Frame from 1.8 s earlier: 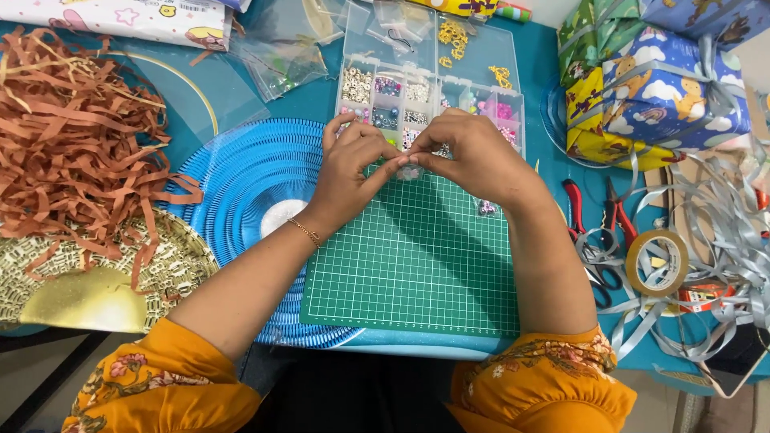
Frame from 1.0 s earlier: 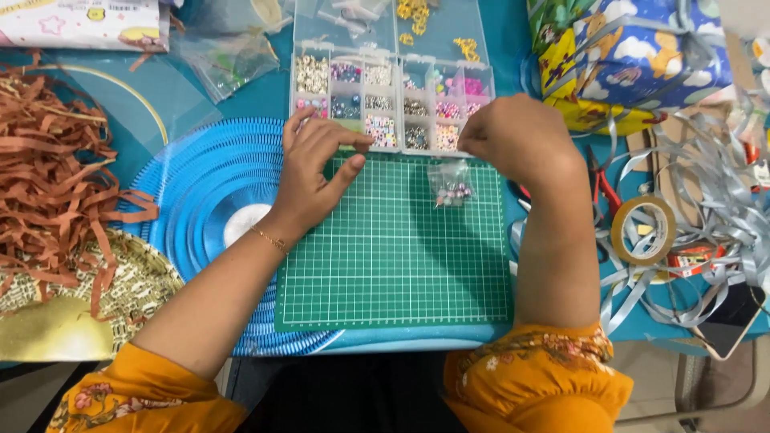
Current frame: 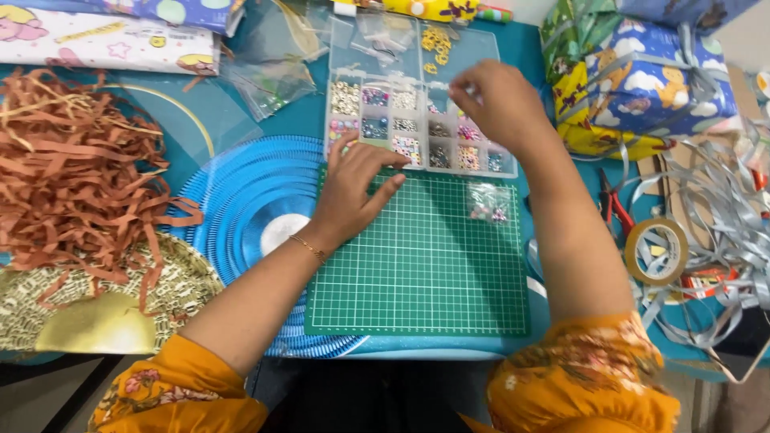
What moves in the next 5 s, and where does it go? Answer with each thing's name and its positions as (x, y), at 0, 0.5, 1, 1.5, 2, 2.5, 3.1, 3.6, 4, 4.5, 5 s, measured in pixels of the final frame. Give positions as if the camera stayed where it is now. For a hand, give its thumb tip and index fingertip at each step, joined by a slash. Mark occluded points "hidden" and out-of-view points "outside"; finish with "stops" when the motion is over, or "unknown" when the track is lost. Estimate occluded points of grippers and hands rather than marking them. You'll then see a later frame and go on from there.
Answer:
small clear zip bag for a silver charm: hidden (399, 46) (429, 131) (405, 178) (409, 181) (415, 180) (406, 182) (401, 177) stops
left hand: (403, 178)/(408, 165) (393, 170)/(399, 155) (401, 168)/(401, 159) (405, 182)/(404, 176) (405, 187)/(397, 186) (421, 195)/(422, 169) (415, 188)/(416, 164) (419, 188)/(410, 159) stops
right hand: (450, 92)/(455, 90) (404, 47)/(407, 43) (427, 126)/(436, 127) (408, 184)/(413, 185) (417, 182)/(420, 190) (421, 185)/(420, 191) (413, 190)/(405, 188) (455, 71)/(454, 65) (446, 55)/(441, 60) (529, 51)/(510, 60) (482, 51)/(466, 31)

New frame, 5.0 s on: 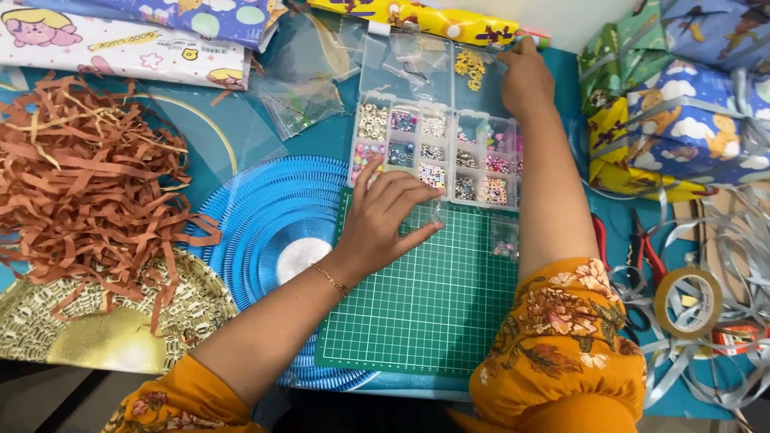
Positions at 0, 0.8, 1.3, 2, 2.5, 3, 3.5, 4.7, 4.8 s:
small clear zip bag for a silver charm: (430, 212) (425, 214) (423, 220) (428, 222) (423, 222) (422, 229) (423, 227) (432, 244) (428, 253)
round silver charm: hidden (516, 90) (471, 177) (459, 194) (452, 194) (447, 206) (440, 204) (423, 246) (422, 249)
small gold clasp: hidden (511, 101) hidden hidden hidden (435, 203) (400, 214) hidden hidden
left hand: (443, 224)/(439, 193) (441, 221)/(434, 188) (432, 211)/(426, 181) (435, 216)/(430, 185) (434, 216)/(429, 185) (438, 223)/(433, 189) (436, 218)/(429, 188) (432, 216)/(428, 216) (433, 218)/(428, 217)
right hand: (515, 77)/(499, 55) (529, 87)/(521, 99) (472, 182)/(466, 155) (461, 192)/(460, 175) (455, 193)/(459, 181) (452, 203)/(445, 205) (449, 195)/(448, 195) (436, 223)/(435, 229) (438, 226)/(438, 230)

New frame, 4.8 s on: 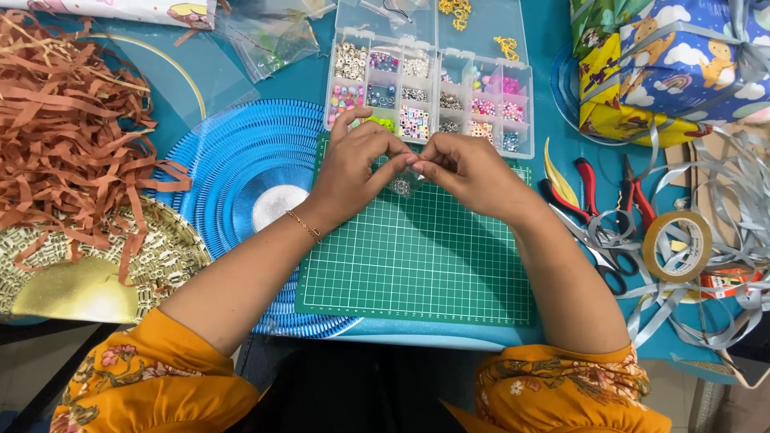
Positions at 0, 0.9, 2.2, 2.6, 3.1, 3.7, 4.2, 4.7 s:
small clear zip bag for a silver charm: (404, 179) (463, 182) hidden (458, 187) stops
small clear zip bag for letter beads: hidden hidden outside (410, 94) (407, 139) (391, 131) (390, 130) (389, 120)
round silver charm: (402, 186) (460, 189) hidden (463, 192) stops
left hand: (414, 158)/(409, 156) (417, 151)/(421, 141) (423, 168)/(422, 159) (407, 134)/(396, 93) (406, 136)/(401, 124) (395, 130)/(390, 139) (387, 131)/(373, 150) (402, 137)/(394, 94)
right hand: (419, 166)/(420, 171) (472, 179)/(472, 172) outside (424, 94)/(414, 97) (415, 139)/(411, 138) (400, 136)/(404, 136) (402, 119)/(405, 124) (396, 131)/(400, 129)

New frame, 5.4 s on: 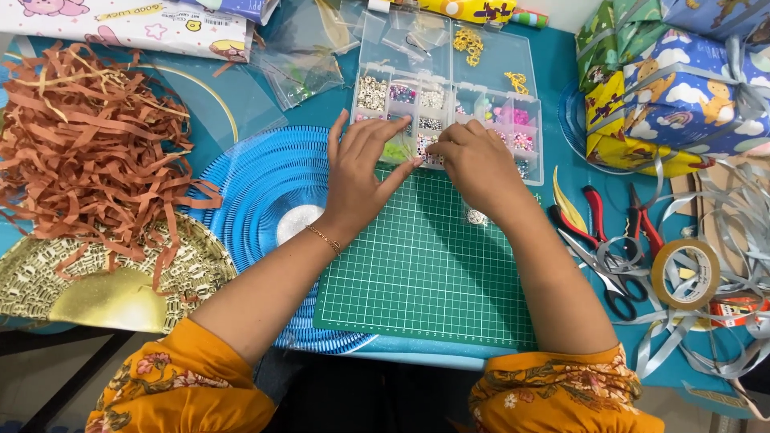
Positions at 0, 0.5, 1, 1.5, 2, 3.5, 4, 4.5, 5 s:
small clear zip bag for letter beads: (407, 144) (413, 154) (416, 155) (414, 152) (407, 150) (405, 144) (417, 158) (409, 151) (407, 149)
left hand: (419, 161)/(408, 121) (428, 168)/(421, 135) (430, 169)/(424, 132) (429, 167)/(421, 131) (421, 163)/(413, 131) (423, 158)/(407, 123) (433, 173)/(424, 137) (426, 164)/(413, 135) (427, 163)/(413, 129)
right hand: (446, 157)/(435, 152) (441, 157)/(436, 152) (438, 159)/(433, 152) (437, 153)/(433, 148) (424, 147)/(416, 138) (437, 160)/(434, 153) (436, 155)/(435, 151) (422, 139)/(417, 134) (434, 136)/(426, 126)

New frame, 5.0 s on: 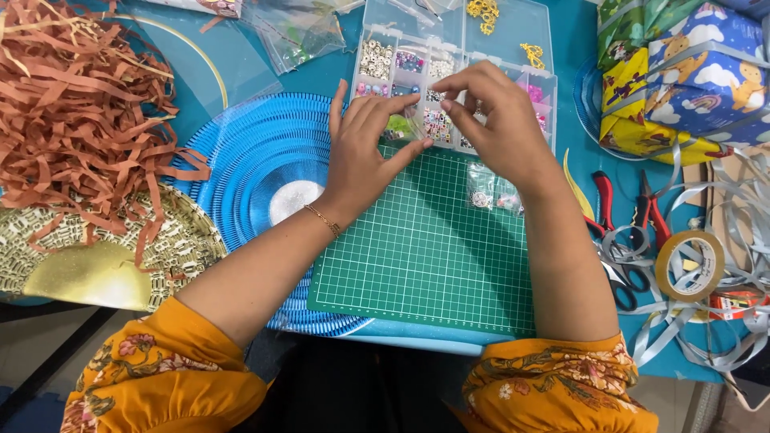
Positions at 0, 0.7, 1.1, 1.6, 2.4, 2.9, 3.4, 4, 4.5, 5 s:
small white cube bead: hidden hidden hidden hidden (421, 123) (300, 134) (300, 134) (300, 134) (351, 130) (423, 126)
left hand: (433, 139)/(419, 99) (431, 137)/(419, 99) (431, 137)/(418, 100) (433, 137)/(418, 99) (436, 145)/(425, 105) (435, 143)/(424, 102) (394, 117)/(380, 106) (435, 152)/(432, 102) (440, 151)/(432, 107) (435, 146)/(428, 105)
right hand: (441, 109)/(433, 97) (430, 132)/(428, 123) (427, 132)/(426, 121) (424, 130)/(425, 124) (432, 125)/(423, 118) (435, 120)/(422, 103) (363, 128)/(368, 108) (329, 128)/(318, 129) (309, 151)/(300, 147) (433, 136)/(425, 125)

